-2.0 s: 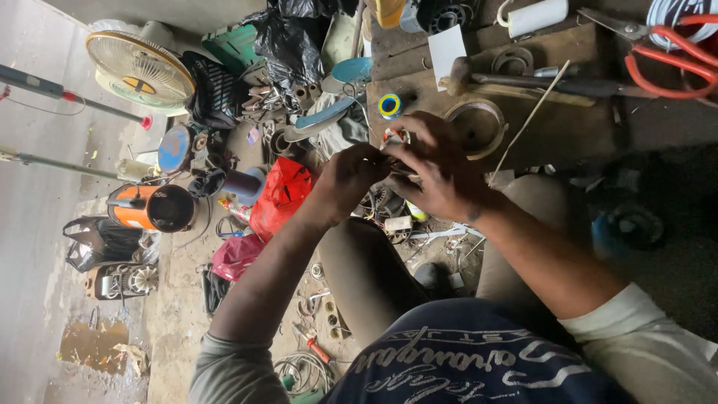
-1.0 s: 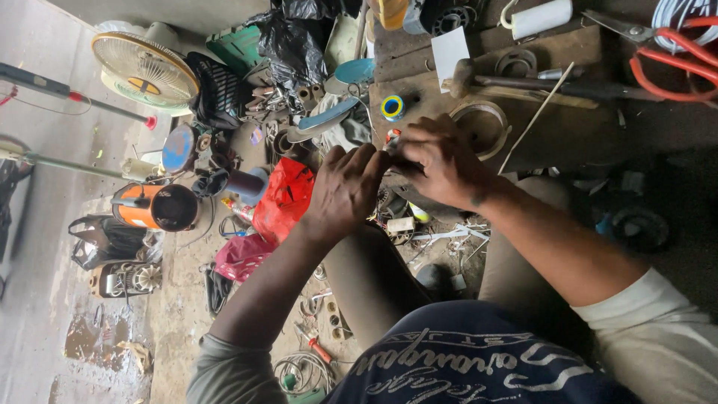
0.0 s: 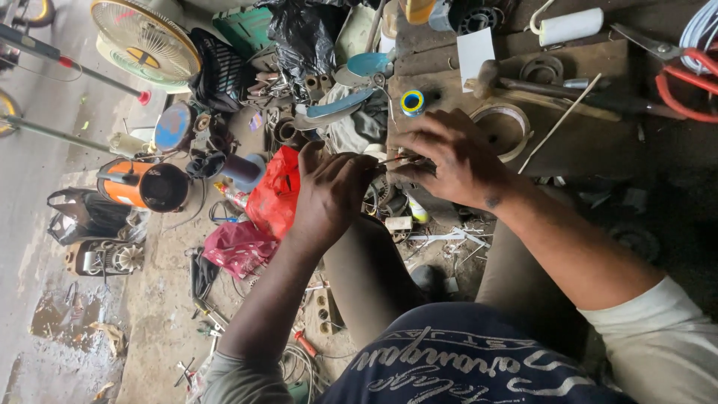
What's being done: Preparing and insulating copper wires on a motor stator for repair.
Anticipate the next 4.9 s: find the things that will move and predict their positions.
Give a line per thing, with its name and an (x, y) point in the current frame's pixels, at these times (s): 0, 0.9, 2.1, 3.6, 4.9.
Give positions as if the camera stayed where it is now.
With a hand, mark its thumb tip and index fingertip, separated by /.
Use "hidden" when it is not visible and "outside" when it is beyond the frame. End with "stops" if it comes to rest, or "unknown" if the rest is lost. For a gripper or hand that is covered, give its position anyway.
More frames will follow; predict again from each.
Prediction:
left hand: (377, 169)/(374, 164) (377, 172)/(378, 167) (372, 163)/(376, 165) (352, 185)/(345, 153) (413, 186)/(411, 176)
right hand: (398, 167)/(397, 145) (387, 170)/(394, 161) (392, 175)/(393, 152) (406, 180)/(409, 163) (430, 178)/(422, 157)

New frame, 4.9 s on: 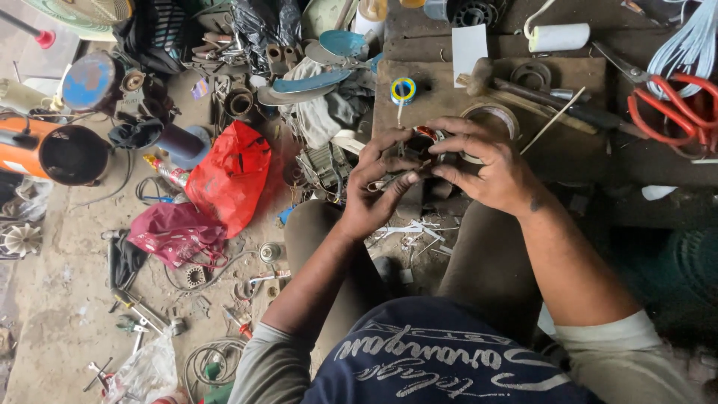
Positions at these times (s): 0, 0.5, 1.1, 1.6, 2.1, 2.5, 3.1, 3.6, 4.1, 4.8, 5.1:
left hand: (421, 176)/(422, 166) (413, 175)/(413, 167) (399, 171)/(388, 157) (408, 180)/(396, 170) (415, 178)/(408, 173) (414, 175)/(412, 170) (411, 175)/(413, 175) (405, 171)/(408, 169) (401, 181)/(398, 165) (403, 170)/(400, 172) (408, 167)/(404, 172)
right hand: (436, 170)/(431, 148) (430, 167)/(425, 154) (423, 165)/(419, 161) (417, 171)/(414, 151) (419, 166)/(415, 161) (429, 166)/(429, 150) (433, 159)/(427, 150) (424, 168)/(416, 161) (423, 171)/(416, 170) stops

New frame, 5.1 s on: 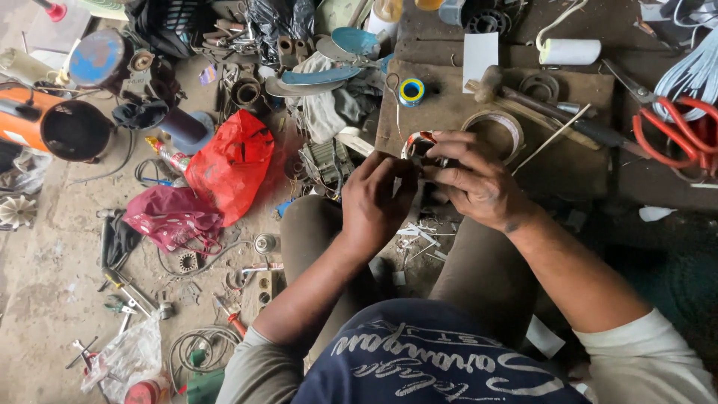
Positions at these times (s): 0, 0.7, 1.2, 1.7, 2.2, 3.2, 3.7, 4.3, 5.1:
motor stator with copper windings: (424, 151) (425, 152) (431, 152) (426, 152) (421, 151) (406, 151) (413, 149) (437, 145) (463, 127)
left hand: (416, 167)/(411, 172) (407, 168)/(417, 171) (426, 151)/(424, 151) (425, 180)/(426, 164) (414, 167)/(409, 154) (412, 175)/(404, 165) (414, 180)/(405, 172) (426, 167)/(428, 166) (441, 162)/(447, 144)
right hand: (428, 169)/(418, 172) (430, 175)/(427, 175) (430, 174)/(424, 173) (427, 178)/(424, 172) (429, 178)/(424, 174) (424, 176)/(425, 151) (432, 171)/(430, 163) (443, 171)/(442, 170) (669, 3)/outside

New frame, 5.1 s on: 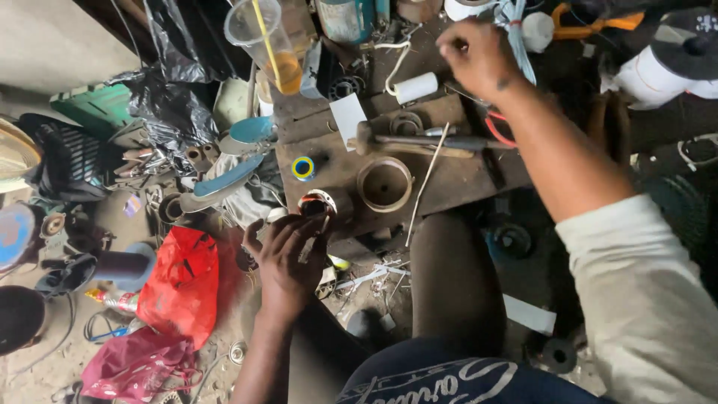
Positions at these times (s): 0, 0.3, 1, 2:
motor stator with copper windings: (323, 205) (316, 194) (273, 227) (273, 227)
left hand: (327, 234)/(323, 220) (320, 236)/(314, 211) (277, 262)/(240, 231) (300, 247)/(284, 245)
right hand: (447, 52)/(443, 45) (416, 38)/(400, 35) (503, 58)/(503, 60) (453, 125)/(447, 118)

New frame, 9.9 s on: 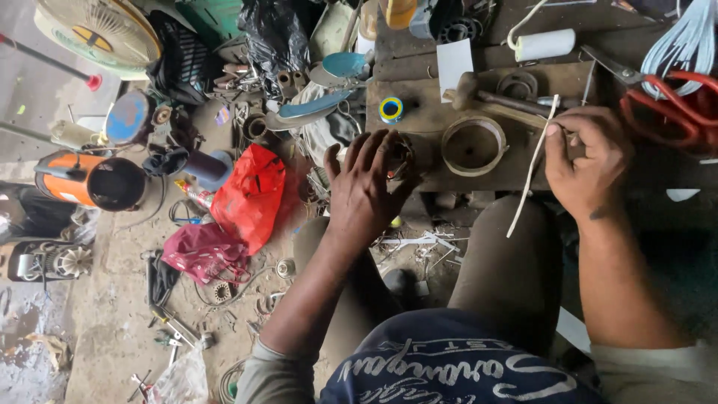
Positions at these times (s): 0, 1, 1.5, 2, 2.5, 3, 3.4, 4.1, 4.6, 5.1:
motor stator with copper windings: (402, 157) (393, 189) (375, 217) (358, 232) (374, 244) (396, 268) (391, 284) (396, 291) (383, 261) (388, 194)
left hand: (417, 175)/(390, 129) (391, 215)/(357, 187) (391, 246)/(369, 197) (351, 248)/(365, 210) (364, 238)/(383, 231) (375, 248)/(390, 266) (372, 260)/(388, 285) (378, 266)/(392, 290) (387, 291)/(382, 241) (412, 222)/(376, 167)
right hand: (553, 128)/(557, 126) (387, 209)/(393, 164) (379, 240)/(384, 205) (388, 239)/(385, 237) (385, 244)/(369, 227) (430, 243)/(408, 219) (402, 267)/(393, 265) (406, 268)/(399, 266) (448, 225)/(449, 221) (417, 218)/(417, 202)

